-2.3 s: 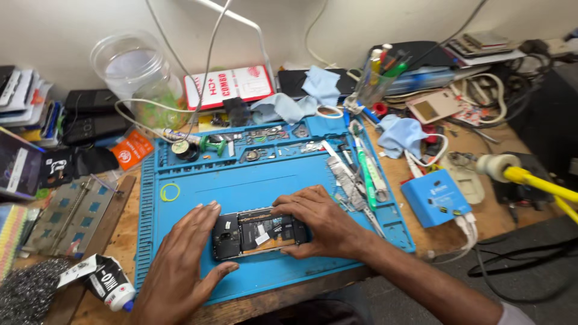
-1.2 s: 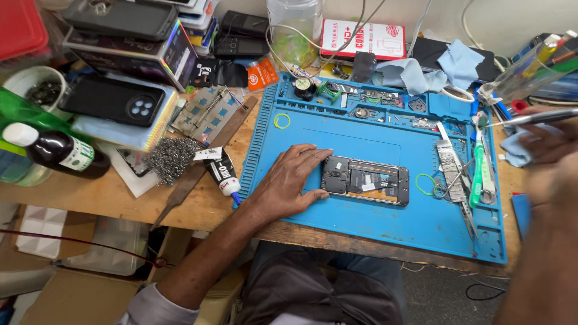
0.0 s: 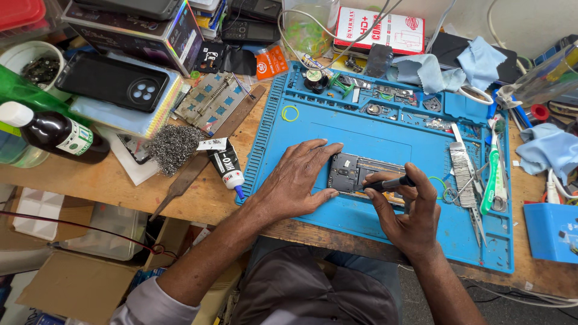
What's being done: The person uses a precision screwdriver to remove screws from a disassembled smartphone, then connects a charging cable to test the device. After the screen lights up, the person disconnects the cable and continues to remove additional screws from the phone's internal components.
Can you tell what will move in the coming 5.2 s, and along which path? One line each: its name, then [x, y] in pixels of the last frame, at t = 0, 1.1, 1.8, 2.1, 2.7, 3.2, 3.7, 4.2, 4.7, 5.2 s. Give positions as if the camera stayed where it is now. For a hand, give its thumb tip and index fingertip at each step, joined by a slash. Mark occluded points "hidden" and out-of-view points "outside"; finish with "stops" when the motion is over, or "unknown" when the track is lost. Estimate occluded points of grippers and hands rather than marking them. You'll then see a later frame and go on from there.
black precision screwdriver: [390, 184] [377, 177] [379, 177] [378, 167] [378, 171] [379, 169] [383, 171] [391, 149] [381, 153] [369, 153]
black and white glue tube with blue tip: [226, 163] [224, 142] [247, 125] stops
left hand: [333, 196]/[337, 144] [237, 168]/[239, 154] [359, 173]/[369, 147] [364, 184]/[375, 142] [363, 186]/[393, 146] [369, 188]/[387, 148] [354, 179]/[369, 158] [339, 186]/[360, 140] [331, 200]/[355, 147] [350, 171]/[373, 130]
right hand: [369, 193]/[405, 165] [367, 188]/[389, 156] [370, 176]/[372, 150] [369, 177]/[377, 135] [368, 179]/[374, 147] [366, 186]/[382, 146] [373, 187]/[394, 142] [380, 158]/[410, 118] [371, 165]/[397, 127] [364, 166]/[375, 127]

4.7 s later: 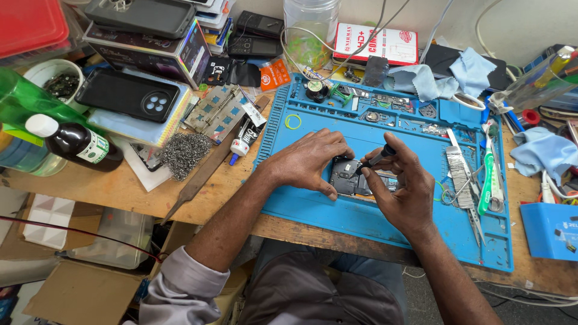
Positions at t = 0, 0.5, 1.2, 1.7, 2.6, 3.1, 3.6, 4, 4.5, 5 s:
black precision screwdriver: [374, 160] [362, 160] [367, 159] [366, 157] [365, 160] [385, 151] [389, 140] [382, 146] [380, 146] [376, 145]
left hand: [328, 206]/[351, 156] [345, 177]/[366, 138] [356, 173]/[375, 135] [358, 176]/[378, 141] [356, 173]/[372, 138] [344, 149]/[347, 142] [335, 150]/[334, 146] [343, 164]/[343, 156] [344, 166]/[342, 158] [345, 164]/[347, 152]
right hand: [365, 172]/[388, 135] [359, 173]/[367, 135] [363, 169]/[367, 137] [367, 164]/[370, 134] [363, 171]/[367, 136] [378, 161]/[409, 110] [380, 145]/[414, 105] [373, 152]/[397, 114] [368, 153]/[391, 118] [361, 148]/[377, 115]

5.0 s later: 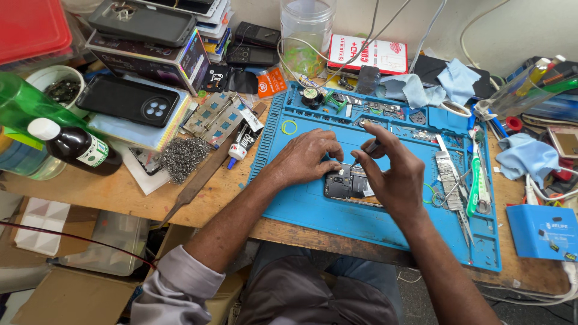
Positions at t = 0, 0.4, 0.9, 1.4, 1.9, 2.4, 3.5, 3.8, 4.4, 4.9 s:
black precision screwdriver: [368, 150] [372, 142] [366, 146] [365, 145] [366, 148] [365, 150] [411, 134] [422, 130] [381, 141] [356, 149]
left hand: [339, 169]/[341, 157] [359, 156]/[377, 116] [359, 162]/[375, 114] [356, 164]/[368, 126] [357, 167]/[367, 132] [348, 163]/[365, 142] [347, 168]/[344, 166] [345, 164]/[343, 161] [327, 147]/[327, 144] [320, 177]/[326, 158]
right hand: [353, 153]/[369, 122] [361, 153]/[366, 118] [359, 153]/[368, 121] [360, 160]/[371, 120] [357, 159]/[371, 124] [356, 165]/[374, 124] [394, 142]/[447, 111] [406, 135]/[465, 106] [370, 152]/[405, 110] [348, 160]/[370, 123]

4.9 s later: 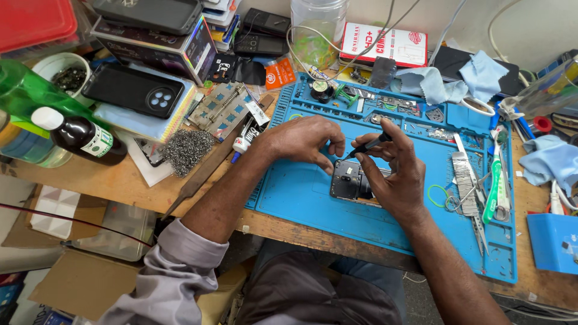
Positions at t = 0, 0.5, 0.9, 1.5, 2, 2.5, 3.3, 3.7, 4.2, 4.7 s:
black precision screwdriver: [368, 146] [364, 145] [356, 144] [360, 138] [353, 140] [355, 140] [360, 138] [370, 135] [386, 154] [363, 173]
left hand: [328, 174]/[336, 154] [331, 180]/[340, 156] [332, 180]/[337, 156] [350, 166]/[366, 130] [349, 160]/[370, 121] [345, 163]/[361, 128] [334, 157]/[340, 150] [339, 161]/[339, 154] [341, 166]/[341, 156] [339, 175]/[340, 159]
right hand: [359, 157]/[384, 120] [357, 155]/[380, 118] [349, 152]/[364, 118] [354, 150]/[367, 113] [349, 156]/[359, 115] [347, 154]/[364, 112] [352, 155]/[375, 102] [360, 148]/[396, 94] [373, 161]/[410, 120] [353, 183]/[373, 151]

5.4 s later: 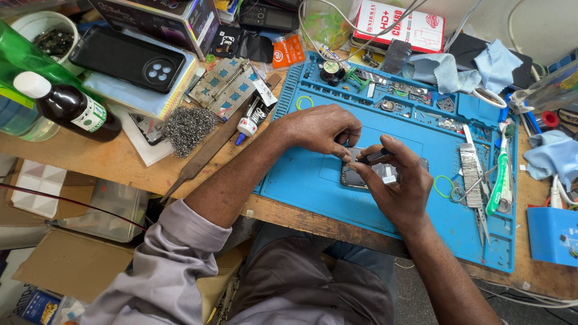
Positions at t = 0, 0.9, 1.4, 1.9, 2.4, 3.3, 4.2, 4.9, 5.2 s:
black precision screwdriver: [371, 157] [364, 158] [363, 154] [364, 155] [365, 155] [379, 146] [418, 134] [372, 160] [370, 166]
left hand: [345, 161]/[347, 145] [344, 160]/[347, 145] [352, 165]/[387, 133] [353, 178]/[388, 143] [351, 172]/[383, 141] [346, 148]/[355, 141] [345, 131]/[355, 128] [346, 169]/[356, 148] [346, 170]/[357, 147]
right hand: [356, 168]/[384, 137] [349, 169]/[371, 140] [361, 165]/[372, 133] [359, 166]/[374, 134] [357, 166]/[378, 135] [365, 161]/[406, 117] [398, 142]/[464, 117] [362, 169]/[387, 135] [353, 179]/[381, 147]

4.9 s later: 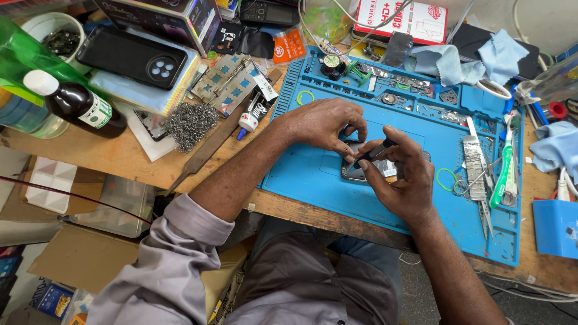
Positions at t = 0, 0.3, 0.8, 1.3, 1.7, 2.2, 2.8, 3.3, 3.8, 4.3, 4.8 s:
black precision screwdriver: [372, 153] [370, 159] [360, 156] [363, 157] [368, 155] [367, 155] [376, 157] [388, 149] [383, 158] [374, 162] [371, 159]
left hand: [348, 163]/[357, 142] [347, 165]/[358, 141] [350, 156]/[387, 130] [353, 173]/[393, 137] [352, 176]/[395, 134] [352, 179]/[398, 139] [359, 122]/[377, 101] [350, 141]/[359, 130] [358, 131]/[359, 120] stops
right hand: [363, 162]/[387, 127] [354, 172]/[380, 140] [362, 168]/[369, 131] [360, 168]/[370, 132] [367, 164]/[375, 132] [360, 166]/[377, 133] [362, 169]/[389, 128] [373, 158]/[420, 107] [369, 165]/[400, 127] [358, 170]/[385, 137] [361, 172]/[379, 133]

